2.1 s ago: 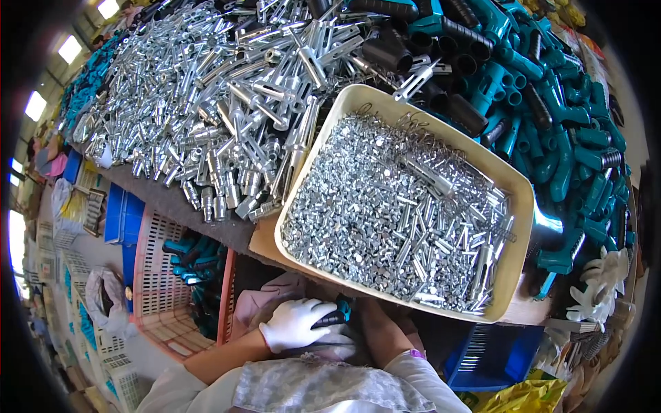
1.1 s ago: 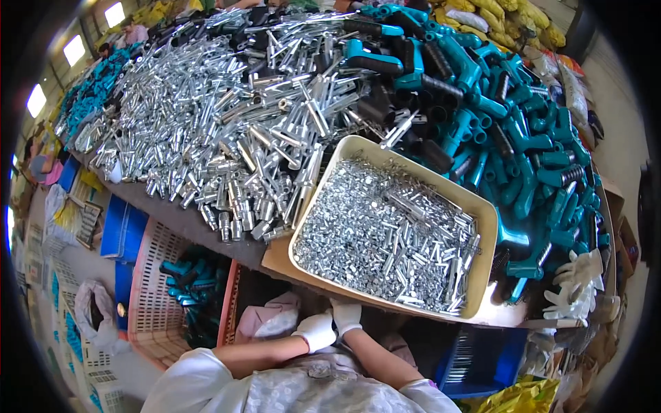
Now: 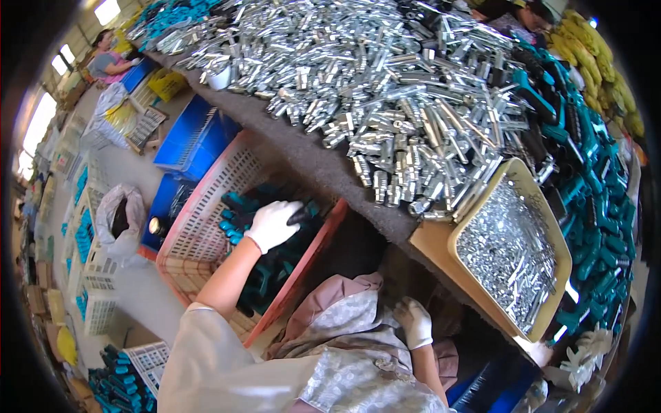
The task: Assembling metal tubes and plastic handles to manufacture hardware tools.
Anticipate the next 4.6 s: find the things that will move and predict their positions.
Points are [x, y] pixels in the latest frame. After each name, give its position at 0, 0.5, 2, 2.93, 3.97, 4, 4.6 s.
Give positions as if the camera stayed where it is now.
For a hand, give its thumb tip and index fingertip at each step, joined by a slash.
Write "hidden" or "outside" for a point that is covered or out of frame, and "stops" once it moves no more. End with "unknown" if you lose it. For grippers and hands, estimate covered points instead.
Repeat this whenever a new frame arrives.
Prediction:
slotted steel tube: hidden hidden hidden [389, 171] [423, 331] [424, 332] [420, 312]
left hand: [297, 228]/[300, 211] [303, 244]/[304, 239] [372, 101]/[374, 94] [341, 180]/[356, 168] [428, 358]/[436, 328] [430, 357]/[439, 326] [417, 315]/[407, 250]
right hand: [414, 303]/[406, 298] [399, 317]/[390, 312] [430, 118]/[430, 113] [519, 76]/[512, 69] [526, 217]/[523, 215] [520, 202]/[519, 202] [520, 291]/[523, 282]

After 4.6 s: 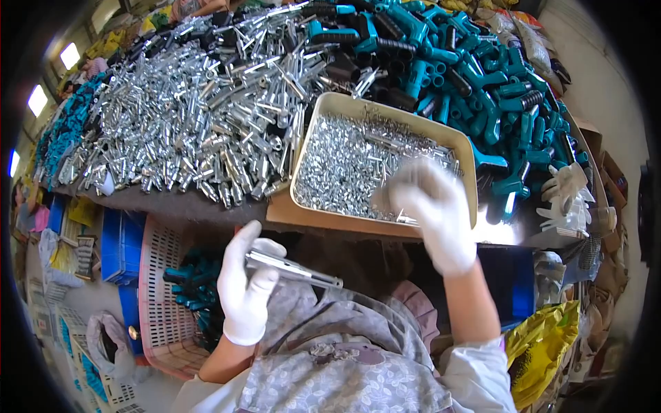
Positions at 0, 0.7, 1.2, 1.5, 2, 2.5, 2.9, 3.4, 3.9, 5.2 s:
slotted steel tube: [293, 269] [337, 295] [358, 306] [368, 308] [370, 294] [351, 277] [319, 281] [327, 303] [328, 304] [335, 290]
short wire spring: hidden hidden [385, 301] [393, 305] [399, 288] [387, 252] [357, 255] [369, 291] [371, 293] [372, 277]
thin steel plunger rod: hidden hidden hidden hidden hidden [386, 297] [360, 297] [401, 283] [414, 286] hidden
left hand: [277, 272]/[257, 227] [352, 342]/[361, 325] [353, 319]/[355, 299] [367, 319]/[370, 299] [370, 305]/[369, 289] [352, 299]/[349, 269] [321, 300]/[318, 271] [328, 316]/[325, 293] [331, 317]/[328, 296] [338, 305]/[332, 286]
right hand: [386, 196]/[389, 187] [366, 302]/[346, 319] [477, 267]/[475, 265] [463, 241]/[471, 231] [479, 251]/[486, 243] [395, 302]/[388, 288] [365, 304]/[360, 295] [419, 287]/[418, 280] [430, 288]/[428, 280] [459, 115]/[461, 112]

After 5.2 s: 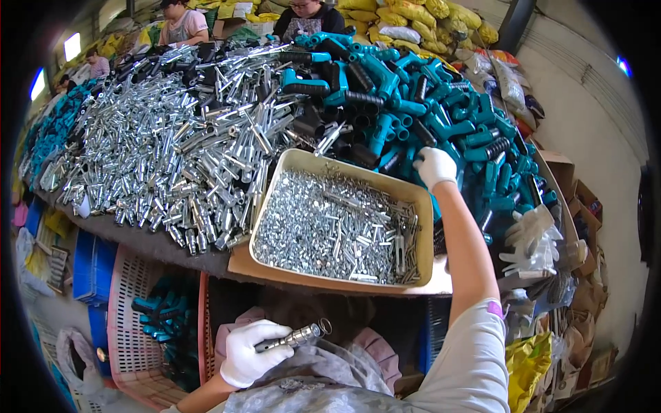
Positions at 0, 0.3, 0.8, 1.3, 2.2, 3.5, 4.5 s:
slotted steel tube: [289, 338] [286, 332] [285, 333] [296, 343] [295, 378] [294, 366] [295, 371]
teal plastic sleeve: hidden hidden [435, 176] [405, 262] [327, 373] [337, 362] [335, 363]
left hand: [292, 351]/[286, 334] [288, 344]/[283, 326] [285, 345]/[280, 326] [298, 356]/[293, 336] [311, 391]/[313, 365] [313, 382]/[305, 357] [316, 387]/[320, 355]
right hand: [419, 164]/[422, 160] [416, 164]/[416, 163] [464, 175]/[461, 166] [416, 272]/[419, 255] [342, 375]/[332, 359] [343, 375]/[339, 352] [342, 372]/[332, 339]

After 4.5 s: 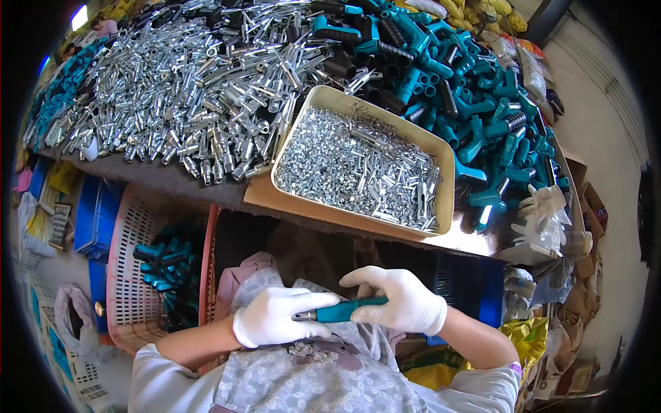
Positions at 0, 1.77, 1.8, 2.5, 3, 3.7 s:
slotted steel tube: [306, 315] hidden hidden hidden hidden [299, 299]
teal plastic sleeve: [349, 309] [313, 297] [312, 297] [326, 306] [327, 304] [342, 292]
left hand: [326, 336]/[335, 298] [320, 310]/[324, 283] [320, 310]/[324, 282] [321, 323]/[331, 294] [316, 323]/[327, 290] [324, 314]/[326, 278]
right hand: [356, 319]/[348, 283] [334, 300]/[336, 293] [334, 300]/[337, 294] [334, 320]/[336, 300] [332, 318]/[340, 299] [362, 287]/[364, 275]

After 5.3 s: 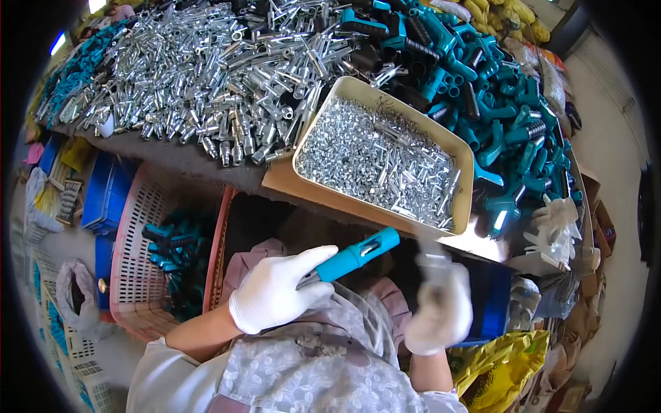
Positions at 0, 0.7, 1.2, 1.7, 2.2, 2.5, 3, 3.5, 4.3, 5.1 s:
slotted steel tube: [309, 279] [291, 282] hidden hidden hidden hidden hidden hidden hidden hidden
teal plastic sleeve: [357, 255] [349, 277] [332, 274] [332, 275] [328, 286] [336, 288] [327, 291] [350, 277] [341, 270] [342, 249]
long slotted steel tube: [432, 263] [444, 202] stops
left hand: [329, 292]/[332, 252] [311, 300]/[321, 263] [319, 296]/[327, 261] [322, 294]/[324, 262] [319, 287]/[340, 245] [321, 293]/[341, 250] [322, 310]/[335, 258] [326, 297]/[342, 273] [330, 290]/[333, 260] [325, 275]/[330, 247]
right hand: [392, 287]/[404, 254] [399, 243]/[404, 221] [414, 205]/[417, 202] [432, 193]/[429, 193] [333, 275]/[340, 269] [333, 301]/[335, 274] [339, 303]/[332, 279] [420, 202]/[425, 198] [437, 186]/[440, 188] [339, 270]/[351, 263]

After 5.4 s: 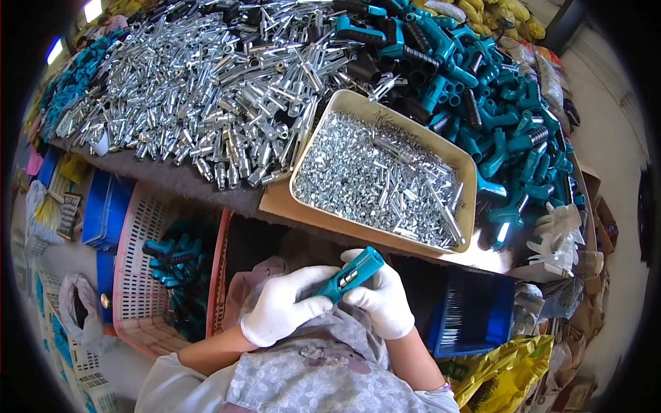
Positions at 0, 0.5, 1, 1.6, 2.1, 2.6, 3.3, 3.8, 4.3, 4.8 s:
teal plastic sleeve: [349, 276] [327, 263] [330, 262] [335, 301] [330, 311] [343, 298] [351, 308] [357, 307] [338, 300] [322, 319]
black rubber grip: hidden hidden [400, 260] [391, 282] [352, 305] [347, 296] [361, 306] [360, 306] [344, 300] [331, 319]
long dark coil spring: hidden hidden hidden hidden hidden hidden hidden [400, 299] [384, 292] hidden
teal pistol-shaped handle: [505, 214] [505, 214] [505, 214] [505, 214] [505, 214] [505, 214] [505, 214] [500, 216] [432, 315] [387, 323]
left hand: [330, 299]/[333, 270] [298, 272]/[333, 269] [308, 271]/[330, 260] [325, 314]/[330, 294] [347, 332]/[351, 287] [345, 318]/[348, 283] [355, 329]/[361, 294] [358, 332]/[360, 291] [340, 327]/[343, 285] [316, 339]/[327, 303]
right hand: [341, 288]/[345, 260] [417, 117]/[426, 107] [418, 261]/[400, 236] [402, 282]/[397, 255] [362, 315]/[364, 284] [467, 213]/[466, 201] [383, 302]/[382, 291] [514, 217]/[509, 201] [435, 319]/[425, 284] [380, 338]/[370, 310]

